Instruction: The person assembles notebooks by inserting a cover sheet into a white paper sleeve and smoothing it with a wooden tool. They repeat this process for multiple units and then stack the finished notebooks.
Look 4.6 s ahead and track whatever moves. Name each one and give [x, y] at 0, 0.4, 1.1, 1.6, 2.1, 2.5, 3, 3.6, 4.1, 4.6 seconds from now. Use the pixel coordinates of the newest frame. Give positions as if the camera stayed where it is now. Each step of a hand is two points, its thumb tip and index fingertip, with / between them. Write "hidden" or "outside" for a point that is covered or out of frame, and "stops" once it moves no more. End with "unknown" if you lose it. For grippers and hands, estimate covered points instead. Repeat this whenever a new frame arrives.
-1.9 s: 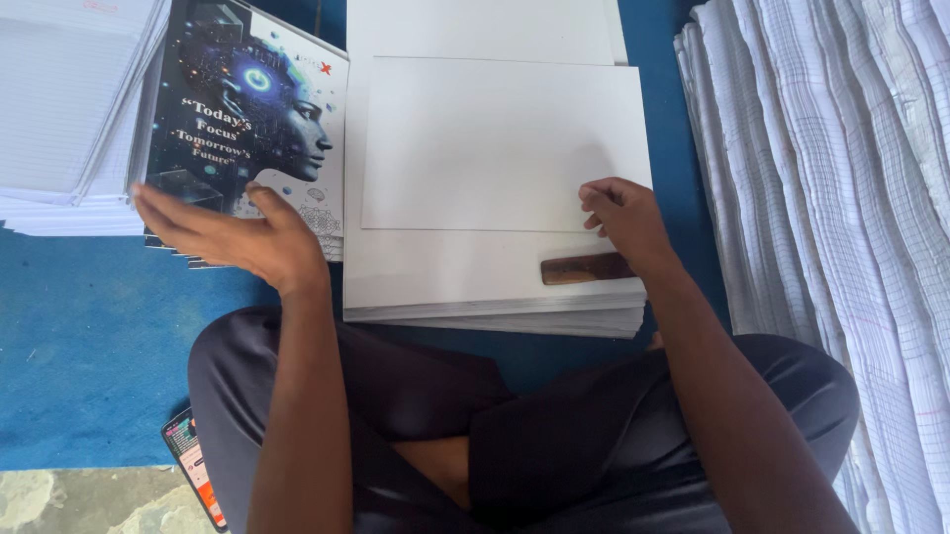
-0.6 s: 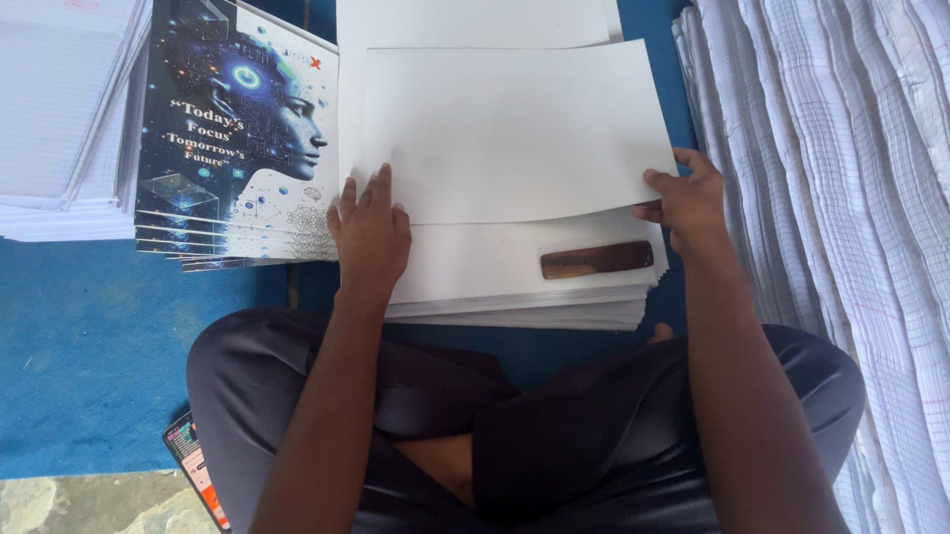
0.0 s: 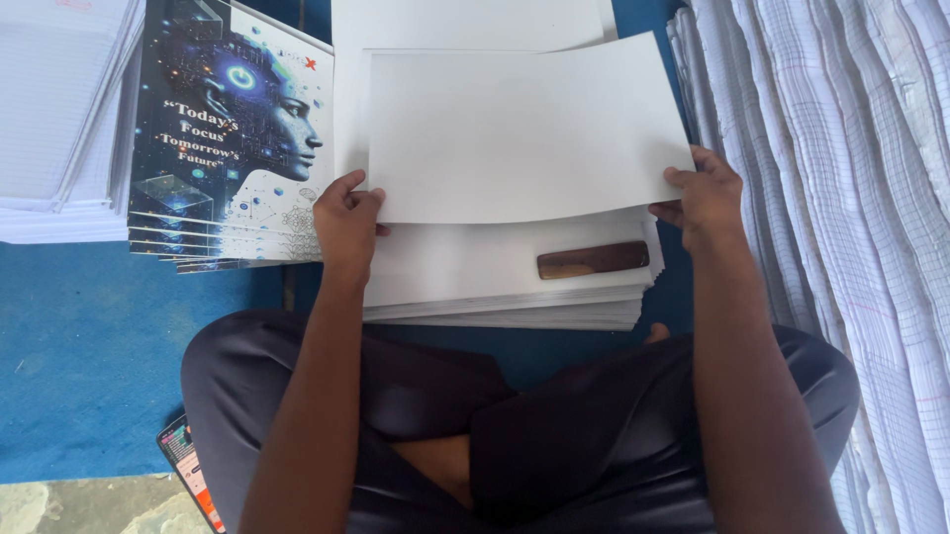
printed notebook cover sheet with white inside: [522, 133] [550, 136] [532, 132] [540, 117] [514, 114] [502, 116] [503, 119] [498, 125] [492, 131] [491, 132]
left hand: [377, 192]/[366, 175] [419, 194]/[402, 166] [429, 199]/[413, 170] [433, 203]/[421, 187] [439, 160]/[436, 173] [455, 163]/[433, 166] [457, 170]/[431, 161] [444, 169]/[413, 152] [428, 166]/[408, 151] [423, 166]/[408, 154]
right hand: [671, 171]/[682, 153] [686, 144]/[690, 116] [546, 203]/[565, 127] [516, 230]/[503, 160] [484, 229]/[472, 168] [459, 232]/[460, 176] [511, 143]/[546, 86] [498, 146]/[535, 98] [487, 153]/[526, 104] [484, 156]/[521, 105]

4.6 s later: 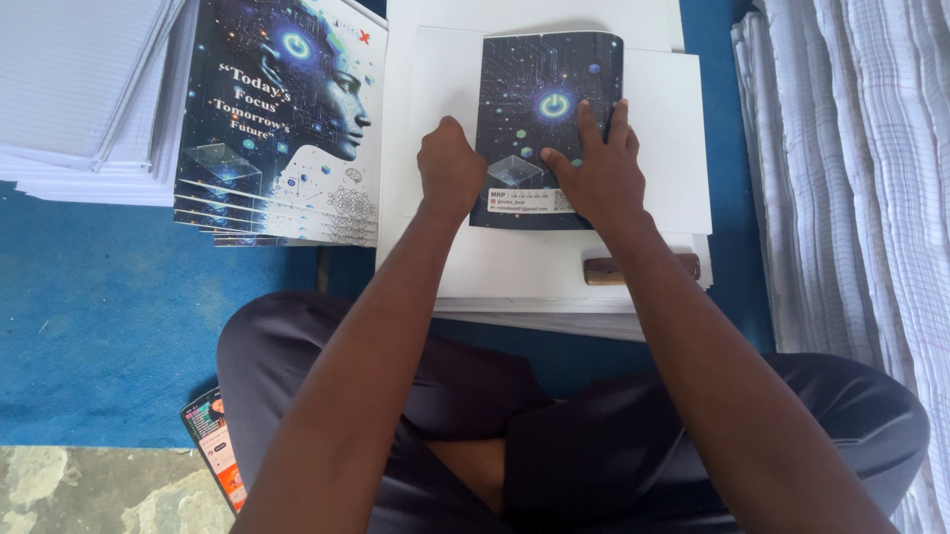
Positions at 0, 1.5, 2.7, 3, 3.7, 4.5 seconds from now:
flat brown wooden creasing tool: [641, 268] [641, 268] [641, 268] [641, 268] [639, 247] [623, 209]
left hand: [474, 161]/[460, 147] [471, 157]/[465, 139] [522, 213]/[509, 168] [518, 212]/[511, 166] [519, 211]/[527, 149] [519, 210]/[527, 145]
right hand: [542, 156]/[585, 105] [544, 160]/[585, 115] [564, 152]/[587, 129] [606, 226]/[618, 191] [649, 254]/[638, 246] [608, 222]/[604, 186]

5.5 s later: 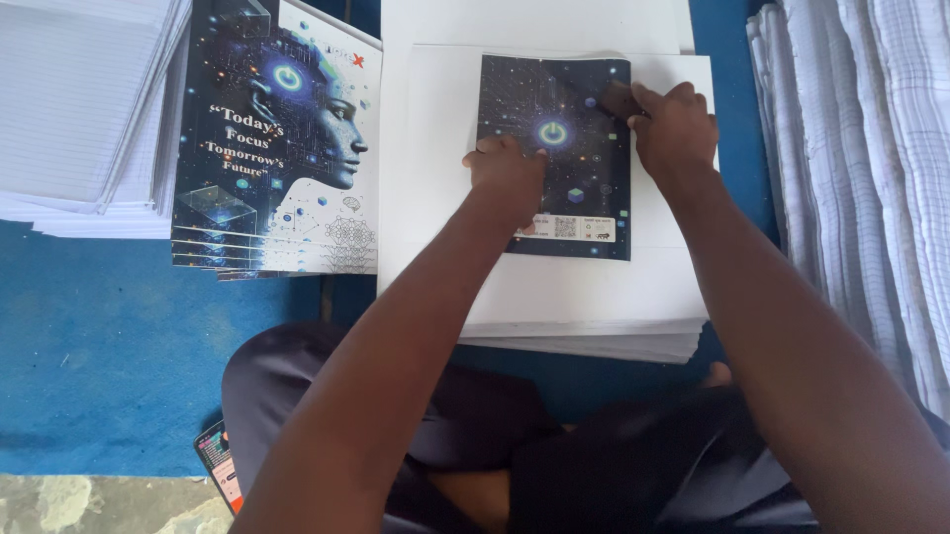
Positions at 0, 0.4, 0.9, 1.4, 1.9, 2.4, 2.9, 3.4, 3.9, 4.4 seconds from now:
printed notebook cover sheet with white inside: [554, 154] [553, 156] [553, 156] [553, 152] [554, 151] [553, 152] [556, 152] [560, 151] [545, 148] [508, 115]
flat brown wooden creasing tool: [647, 113] [654, 80] [650, 109] [645, 201] [648, 249] [656, 285] [659, 295] stops
left hand: [525, 227]/[537, 154] [523, 223]/[536, 153] [527, 228]/[540, 153] [528, 231]/[539, 161] [529, 233]/[541, 155] [528, 235]/[540, 158] [529, 234]/[542, 156] [528, 232]/[536, 158] [555, 255]/[584, 198] [491, 213]/[507, 155]
right hand: [633, 123]/[636, 89] [633, 94]/[647, 60] [633, 117]/[641, 85] [632, 201]/[622, 176] [633, 256]/[619, 235] [625, 298]/[629, 295] [612, 265]/[630, 263] [629, 233]/[625, 233] [621, 227]/[615, 226] [624, 216]/[610, 218]

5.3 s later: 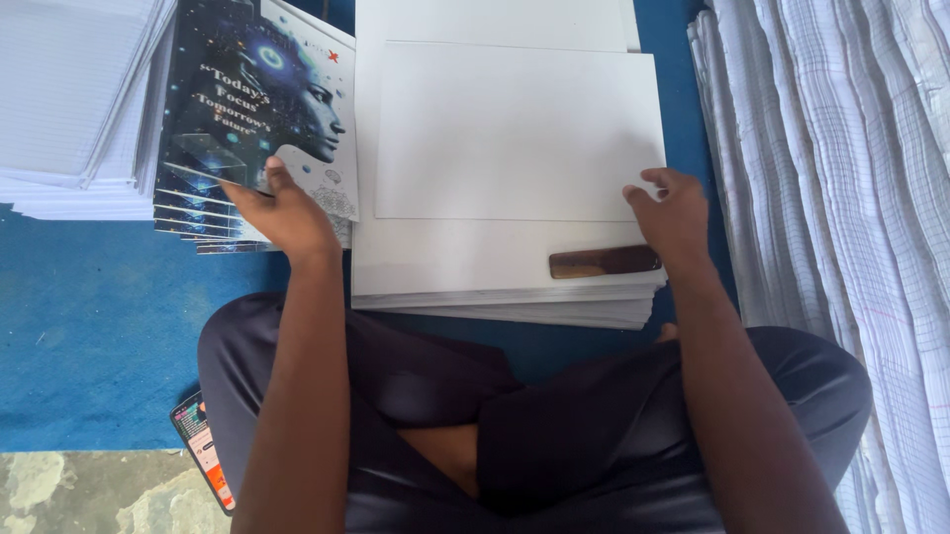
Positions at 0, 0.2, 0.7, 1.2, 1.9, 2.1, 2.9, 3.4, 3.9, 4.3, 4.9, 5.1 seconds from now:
printed notebook cover sheet with white inside: [520, 133] [520, 133] [520, 133] [517, 129] [525, 125] [532, 131] [579, 133] [557, 133] [560, 115] [539, 113] [519, 107] [525, 112]
left hand: [274, 163]/[232, 151] [259, 161]/[194, 167] [225, 162]/[111, 176] [391, 181]/[377, 145] [388, 175]/[359, 152] [392, 180]/[372, 158] [439, 181]/[426, 162] [444, 186]/[434, 165] [446, 188]/[451, 157] [470, 156]/[469, 163] [462, 160]/[450, 167] [469, 156]/[454, 172]
right hand: [628, 188]/[646, 173] [638, 199]/[672, 185] [635, 212]/[665, 217] [651, 201]/[665, 202] [683, 181]/[670, 179] [692, 181]/[694, 172] [700, 148]/[709, 132] [576, 190]/[598, 137] [527, 221]/[526, 169] [498, 222]/[493, 171] [542, 122]/[571, 72] [548, 134]/[576, 88]

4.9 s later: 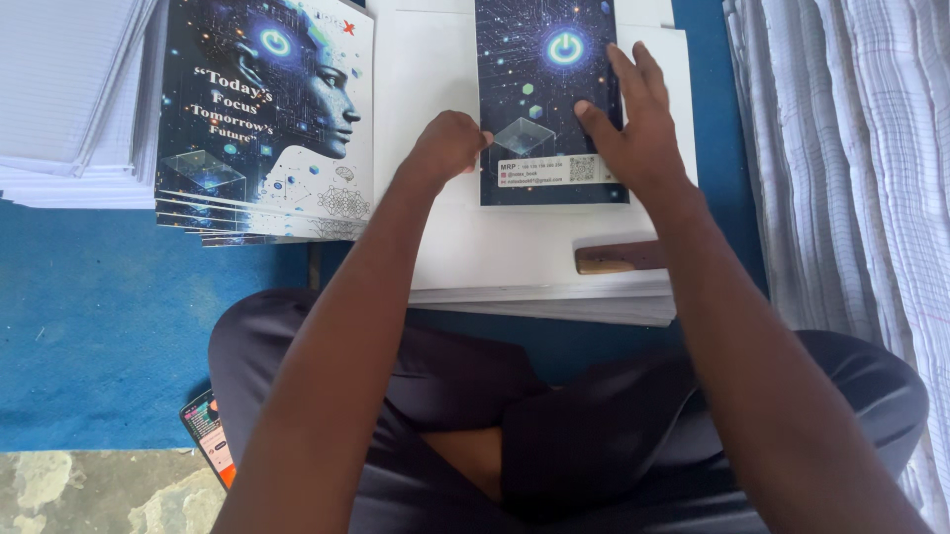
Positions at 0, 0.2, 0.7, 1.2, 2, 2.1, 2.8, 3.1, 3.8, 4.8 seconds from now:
printed notebook cover sheet with white inside: [549, 89] [556, 95] [551, 104] [549, 109] [547, 109] [546, 111] [548, 112] stops
flat brown wooden creasing tool: [632, 257] [632, 257] [632, 257] [632, 257] [632, 257] [632, 257] [632, 257] [632, 257] [632, 257] [618, 207]
left hand: [484, 146]/[470, 153] [492, 142]/[475, 159] [487, 149]/[442, 103] [482, 148]/[451, 121] [463, 141]/[454, 132] [465, 141]/[455, 133] [481, 145]/[479, 128] [516, 174]/[498, 136] [527, 193]/[513, 140] [524, 193]/[511, 140]
right hand: [580, 107]/[616, 50] [586, 120]/[618, 68] [573, 131]/[612, 78] [563, 133]/[604, 79] [556, 139]/[596, 85] [555, 139]/[594, 83] [554, 144]/[587, 100] [557, 151]/[603, 108] [623, 247]/[638, 224] [611, 220]/[605, 183]

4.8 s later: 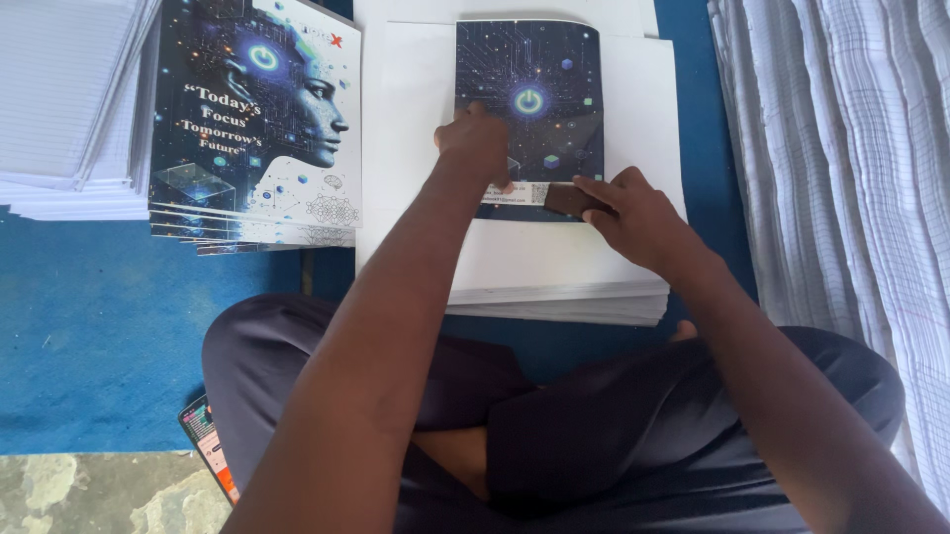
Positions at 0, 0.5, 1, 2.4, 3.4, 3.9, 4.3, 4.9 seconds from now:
flat brown wooden creasing tool: [597, 205] [604, 190] [606, 134] [616, 65] [601, 190] [599, 233] [600, 246] [604, 246]
left hand: [506, 195]/[493, 144] [507, 196]/[503, 130] [503, 197]/[525, 140] [504, 196]/[526, 141] [505, 196]/[526, 137] [507, 195]/[525, 137] [505, 197]/[524, 138] [509, 197]/[520, 132]
right hand: [588, 217]/[582, 182] [593, 198]/[590, 164] [593, 142]/[596, 108] [596, 70]/[608, 52] [591, 195]/[584, 169] [583, 240]/[579, 227] [589, 255]/[581, 246] [604, 202]/[617, 182]

